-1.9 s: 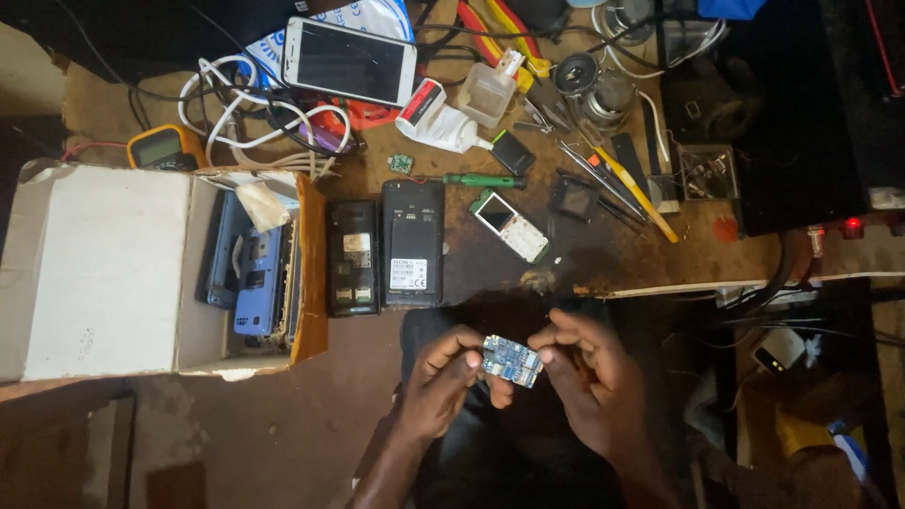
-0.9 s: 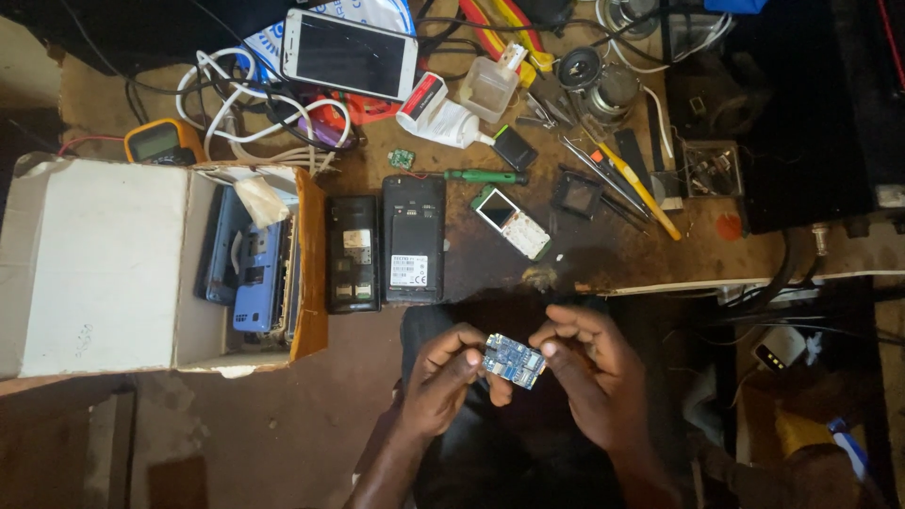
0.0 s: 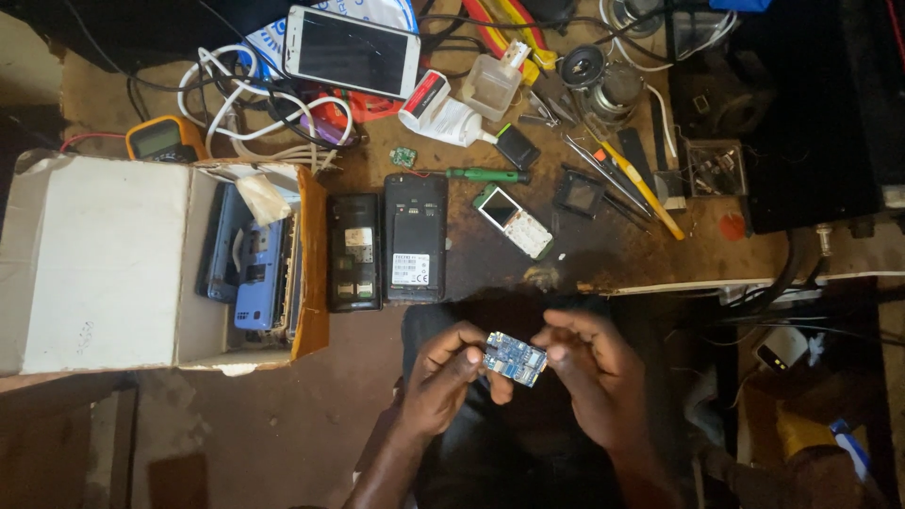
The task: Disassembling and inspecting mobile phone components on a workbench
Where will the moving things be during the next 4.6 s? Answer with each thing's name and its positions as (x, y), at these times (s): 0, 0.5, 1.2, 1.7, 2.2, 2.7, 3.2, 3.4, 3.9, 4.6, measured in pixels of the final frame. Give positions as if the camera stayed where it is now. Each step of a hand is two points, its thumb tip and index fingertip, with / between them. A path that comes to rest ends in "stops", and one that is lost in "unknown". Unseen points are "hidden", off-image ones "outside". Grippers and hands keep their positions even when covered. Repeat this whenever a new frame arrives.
small blue circuit board: (515, 359) (513, 358) (591, 273) (605, 262) (594, 265) stops
blue keypad phone housing: (259, 274) (259, 274) (259, 274) (259, 274) (259, 274) (259, 274) (273, 284) (260, 286) (224, 230) (209, 217)
left hand: (478, 354)/(495, 360) (478, 356)/(495, 336) (473, 342)/(493, 331) (476, 340)/(492, 329) (455, 335)/(470, 338) (389, 332)/(396, 315) (380, 317)/(354, 286) (379, 316)/(357, 283) (380, 316)/(362, 283) (389, 321)/(345, 294)
right hand: (554, 349)/(549, 317) (548, 349)/(532, 349) (597, 297)/(616, 264) (624, 278)/(644, 257) (513, 308)/(511, 296) (269, 281)/(258, 285) (307, 285)/(290, 275) (294, 268)/(290, 277) (239, 202)/(241, 214) (229, 193)/(240, 203)

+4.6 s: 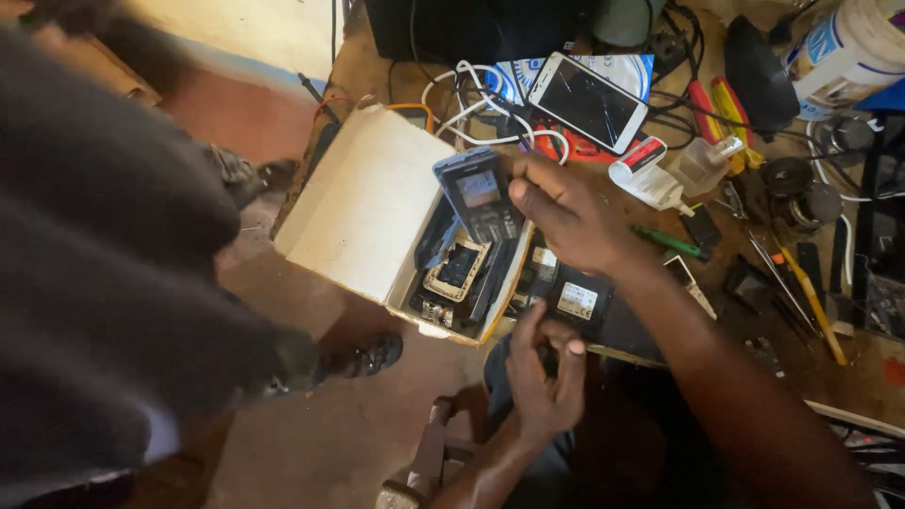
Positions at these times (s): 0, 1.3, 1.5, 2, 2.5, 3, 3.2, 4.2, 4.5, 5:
gold phone frame: (457, 267) (444, 246) (450, 209) (443, 223) (447, 215) (481, 191) (481, 188) (479, 170) stops
left hand: (572, 339)/(541, 302) (556, 336)/(519, 300) (576, 362)/(549, 327) (381, 323)/(341, 337) (405, 305)/(389, 300) (403, 306)/(401, 321) (409, 320)/(399, 310) (404, 315)/(365, 323) (410, 313)/(398, 320) (420, 325)/(401, 299)
right hand: (515, 188)/(494, 197) (464, 264)/(452, 246) (474, 225)/(445, 190) (447, 281)/(443, 248) (462, 279)/(450, 245) (490, 236)/(459, 213) (474, 222)/(465, 208) (457, 266)/(462, 261) (454, 273)/(462, 260) (482, 253)/(470, 250)

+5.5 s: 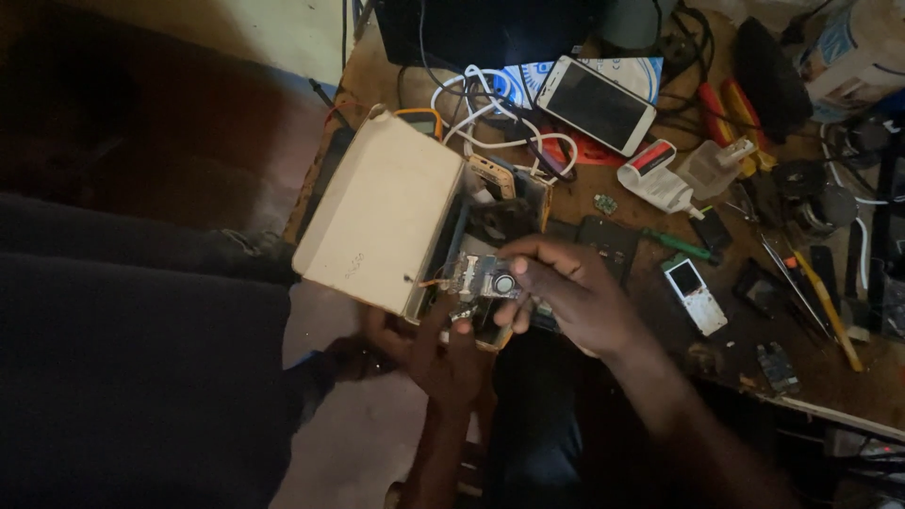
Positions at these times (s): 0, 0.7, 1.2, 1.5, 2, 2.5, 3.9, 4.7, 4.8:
blue keypad phone housing: hidden hidden (519, 188) (519, 188) (519, 188) (519, 188) hidden (513, 214) (500, 229)
gold phone frame: (492, 175) (492, 175) (492, 175) (492, 175) (492, 175) (492, 175) (459, 235) (484, 260) (470, 286)
circuit board with white keypad membrane: (488, 277) (477, 282) (456, 308) (461, 309) (550, 254) (489, 308) hidden hidden hidden
left hand: (467, 320)/(459, 300) (469, 318)/(477, 301) (438, 317)/(439, 293) (444, 331)/(462, 288) (448, 333)/(389, 287) (440, 347)/(388, 303) (443, 334)/(385, 293) (449, 333)/(424, 292) (449, 330)/(422, 290)
right hand: (518, 265)/(489, 262) (510, 282)/(489, 267) (468, 336)/(467, 324) (475, 336)/(485, 329) (560, 290)/(578, 276) (517, 324)/(499, 308) (462, 255)/(469, 219) (524, 268)/(509, 246) (510, 290)/(475, 262)

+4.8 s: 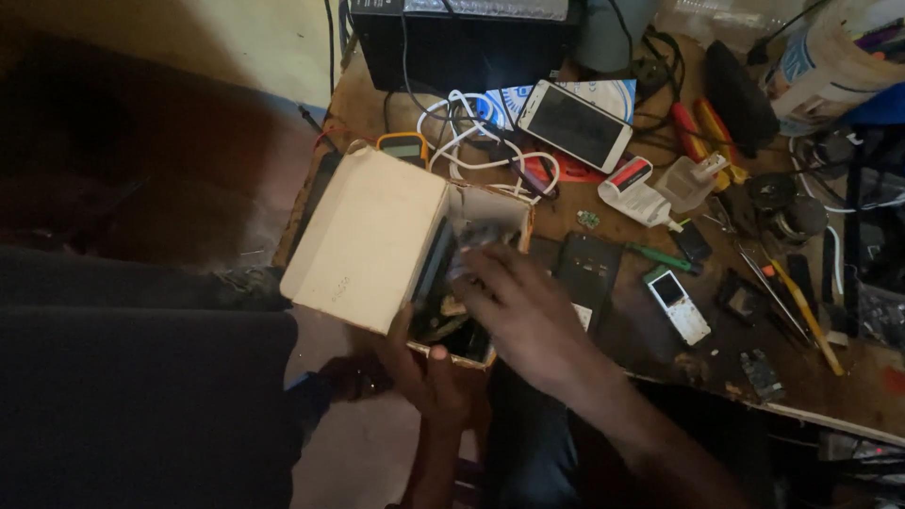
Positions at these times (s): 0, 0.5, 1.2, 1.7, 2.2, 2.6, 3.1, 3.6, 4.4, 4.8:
blue keypad phone housing: (479, 246) (463, 256) stops
gold phone frame: (452, 303) (458, 275) (484, 286) stops
circuit board with white keypad membrane: hidden hidden (466, 274) (457, 257) stops
black keypad phone: (529, 273) (529, 273) (529, 273) (529, 273) (541, 287) (541, 288) (595, 292) (597, 298) (570, 294) (462, 304)
right hand: (493, 305)/(458, 279) (470, 308)/(457, 294) (507, 266)/(483, 265) (561, 257)/(556, 252) (530, 344)/(527, 329) (536, 340)/(536, 319) (639, 343)/(633, 306) (645, 353)/(650, 322) (608, 363)/(610, 335) (497, 363)/(467, 338)

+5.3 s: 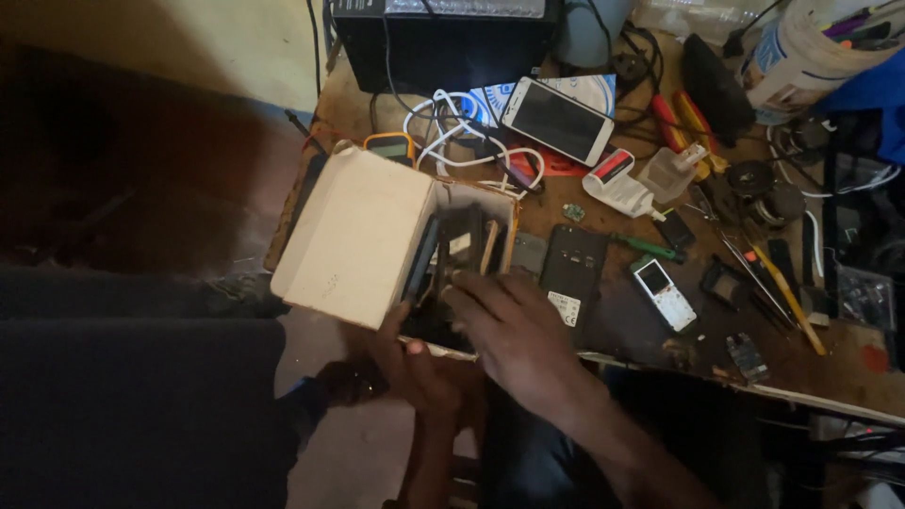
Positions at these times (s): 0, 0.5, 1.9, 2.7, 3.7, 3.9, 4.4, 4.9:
black smartphone with white label: (571, 280) (571, 280) (675, 296) (628, 305) (536, 281) (535, 280) (573, 281) (459, 268)
dark phone with exposed metal slots: (527, 256) (527, 256) (527, 256) (527, 256) hidden hidden (543, 295) hidden
left hand: (410, 344)/(405, 308) (414, 340)/(398, 312) (414, 333)/(400, 311) (418, 335)/(405, 310) (421, 335)/(406, 311) (424, 336)/(409, 311) (423, 334)/(407, 310) (462, 325)/(421, 335)
right hand: (458, 316)/(445, 293) (599, 312)/(599, 301) (723, 340)/(720, 350) (635, 356)/(652, 346) (549, 286)/(542, 285) (522, 290)/(519, 278) (570, 297)/(592, 248) (458, 289)/(463, 228)

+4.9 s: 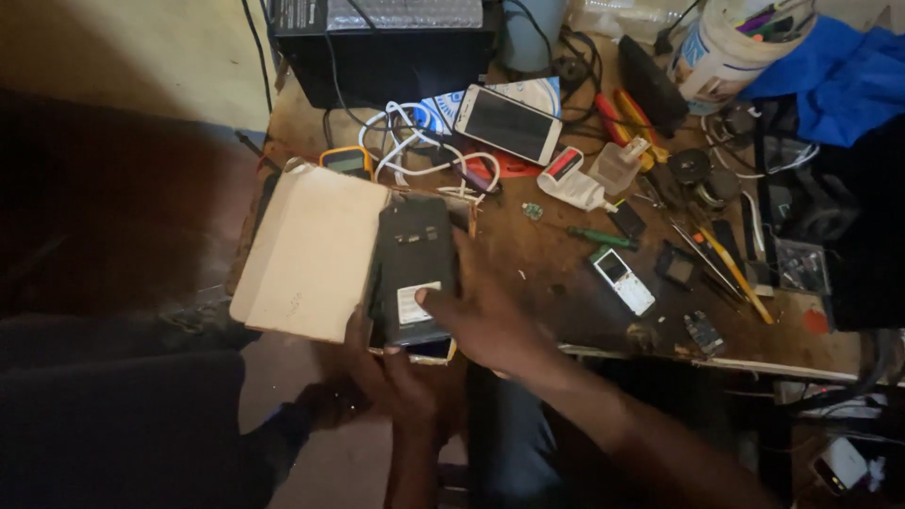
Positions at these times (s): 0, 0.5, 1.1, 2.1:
left hand: (427, 327)/(385, 340) (390, 345)/(367, 313) (391, 345)/(367, 313) (382, 347)/(368, 313)
right hand: (420, 292)/(421, 233) (423, 316)/(422, 273) (512, 324)/(502, 314) (634, 330)/(641, 315)

